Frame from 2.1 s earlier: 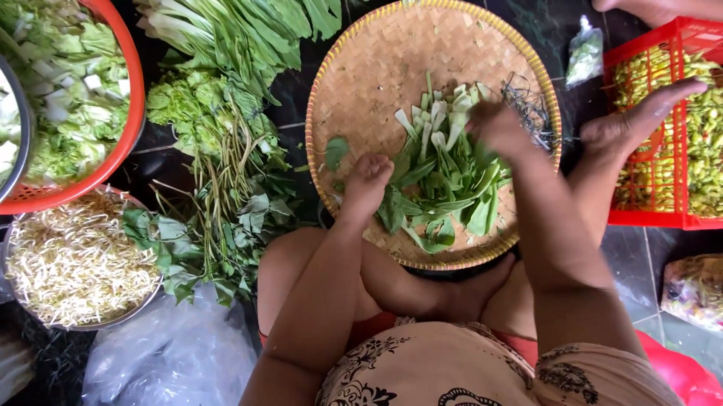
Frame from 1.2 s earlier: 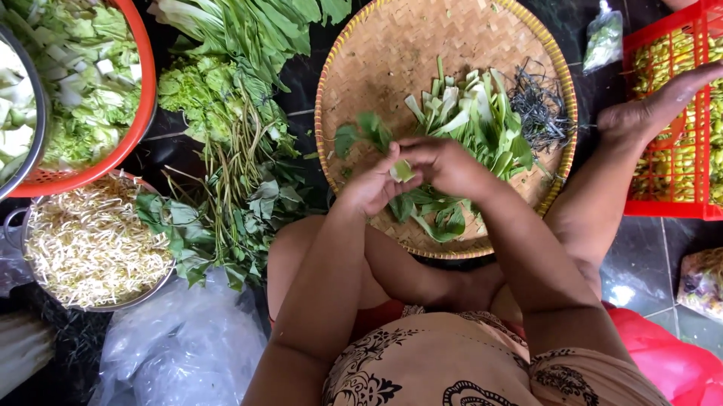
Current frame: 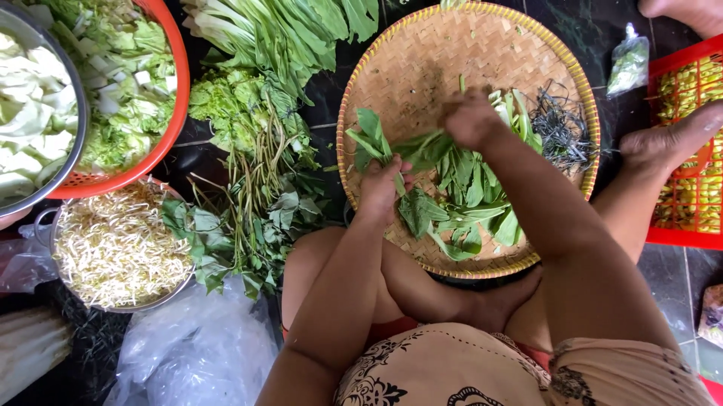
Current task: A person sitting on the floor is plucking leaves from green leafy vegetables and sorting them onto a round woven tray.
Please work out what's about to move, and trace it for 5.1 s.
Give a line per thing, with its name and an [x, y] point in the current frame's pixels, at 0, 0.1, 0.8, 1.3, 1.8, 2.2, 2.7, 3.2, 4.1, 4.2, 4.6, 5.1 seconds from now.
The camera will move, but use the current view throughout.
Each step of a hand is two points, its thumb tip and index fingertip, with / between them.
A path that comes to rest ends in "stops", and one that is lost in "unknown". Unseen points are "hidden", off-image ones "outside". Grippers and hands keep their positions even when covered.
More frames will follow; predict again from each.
small bunch of bok choy: [378, 150] [378, 150] [375, 152] [374, 147] [390, 146] [402, 141] [414, 142] [424, 154] [503, 210] [501, 203] [490, 186] [462, 174]
left hand: [394, 159]/[395, 158] [396, 157]/[395, 156] [397, 161]/[396, 167] [395, 147]/[391, 160] [408, 147]/[402, 154] [410, 152]/[411, 155] [420, 159]/[416, 160] [432, 163]/[429, 168] [481, 239]/[468, 230] [484, 242]/[471, 232] [481, 226]/[472, 223] [468, 197]/[468, 195]
right hand: [449, 128]/[454, 130] [449, 123]/[455, 119] [457, 133]/[442, 124] [484, 112]/[486, 116] [407, 154]/[418, 158] [424, 166]/[425, 160] [442, 172]/[440, 169] [440, 203]/[439, 199] [501, 209]/[492, 216] [490, 206]/[486, 211] [483, 191]/[481, 202] [556, 146]/[562, 144]

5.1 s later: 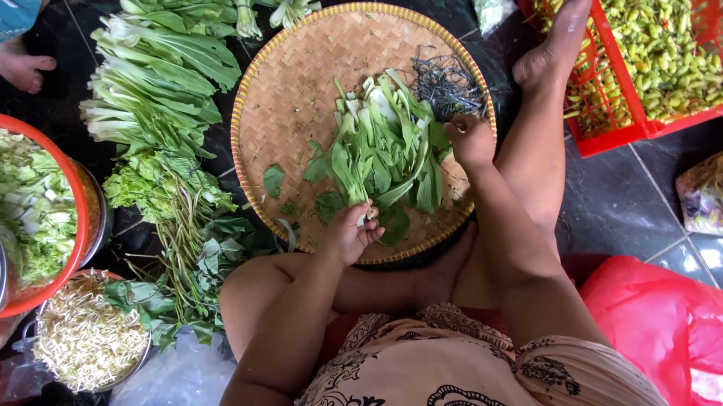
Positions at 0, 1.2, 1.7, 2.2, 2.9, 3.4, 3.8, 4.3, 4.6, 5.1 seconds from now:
small bunch of bok choy: [355, 186] [361, 245] [337, 245] [333, 262] [341, 273] [342, 281] [335, 316] [350, 366] [354, 359] [351, 364]
thin gray tie strip: hidden [383, 267] [370, 272] [338, 299] [341, 284] [337, 307] [343, 318] [332, 338] [340, 327] [338, 329]
left hand: [367, 203]/[371, 201] [382, 274]/[381, 270] [359, 272]/[344, 258] [371, 281]/[358, 272] [344, 286]/[342, 285] [364, 309]/[368, 319] [365, 353]/[328, 313] [340, 366]/[347, 360] [348, 367]/[355, 358] [348, 378]/[355, 372]
right hand: [446, 127]/[454, 122] [378, 256]/[380, 255] [377, 269]/[377, 265] [340, 313]/[335, 316] [346, 297]/[349, 294] [341, 321]/[336, 318] [344, 324]/[344, 302] [348, 340]/[340, 320] [355, 337]/[351, 315] [353, 342]/[347, 319]

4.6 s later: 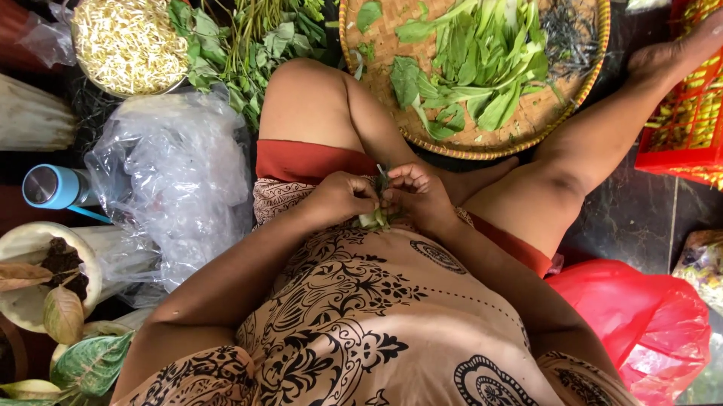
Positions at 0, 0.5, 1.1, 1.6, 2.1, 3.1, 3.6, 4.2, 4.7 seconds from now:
small bunch of bok choy: [376, 208] [376, 206] [381, 206] [378, 198] [379, 198] [384, 193] stops
thin gray tie strip: [381, 174] [383, 170] [377, 168] [372, 167] [366, 170] stops
right hand: [386, 193]/[390, 175] [385, 192]/[388, 174] [393, 187]/[401, 171] [383, 207]/[383, 194] [386, 211]/[378, 209] [383, 211]/[378, 204] [388, 202]/[386, 194] [407, 198]/[396, 185] [402, 201]/[401, 198]

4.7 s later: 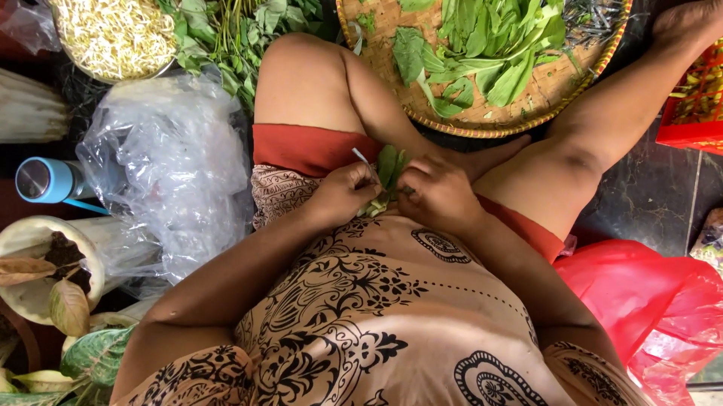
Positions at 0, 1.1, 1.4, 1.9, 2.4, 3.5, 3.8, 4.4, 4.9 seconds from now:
small bunch of bok choy: [386, 180] [386, 178] [381, 179] [378, 183] [371, 178] [383, 181] [382, 183] [391, 189] [438, 194]
left hand: [375, 187]/[374, 189] [375, 182]/[377, 184] [384, 186]/[379, 172] [375, 185]/[378, 191] [372, 180]/[371, 183] [371, 187]/[362, 166] [370, 188]/[365, 167] [378, 192]/[376, 195] [390, 200]/[398, 195]
right hand: [404, 191]/[404, 188] [404, 197]/[405, 196] [401, 189]/[400, 185] [389, 161]/[386, 146] [381, 186]/[383, 191] [379, 183]/[385, 186] [378, 183]/[381, 187] [389, 211]/[389, 216] outside

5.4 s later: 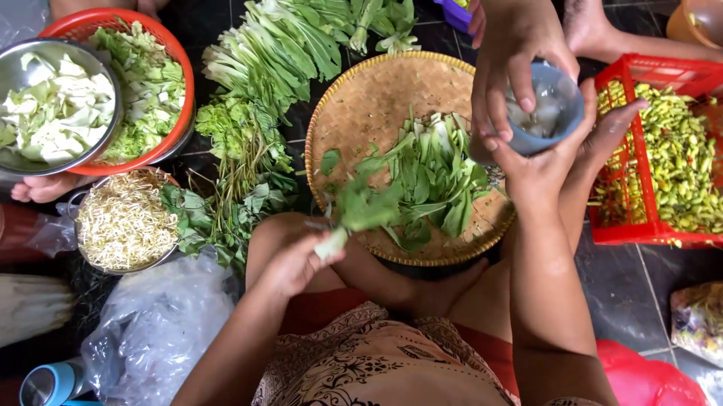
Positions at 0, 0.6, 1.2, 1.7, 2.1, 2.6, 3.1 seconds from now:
small bunch of bok choy: [359, 210] [343, 30] [326, 18] hidden hidden hidden hidden
blue plastic cup with ice: [534, 109] [502, 160] [446, 186] [356, 241] [238, 266] outside [15, 310]
left hand: [323, 237]/[335, 235] [353, 53]/[343, 53] [411, 223]/[404, 126] [368, 230]/[372, 191] [276, 283]/[250, 236] [38, 285]/outside [45, 314]/outside
right hand: [491, 137]/[587, 89] [468, 189]/[545, 138] [421, 218]/[477, 161] [333, 258]/[349, 209] [238, 318]/[202, 242] [182, 327]/[125, 289] [222, 337]/[226, 344]

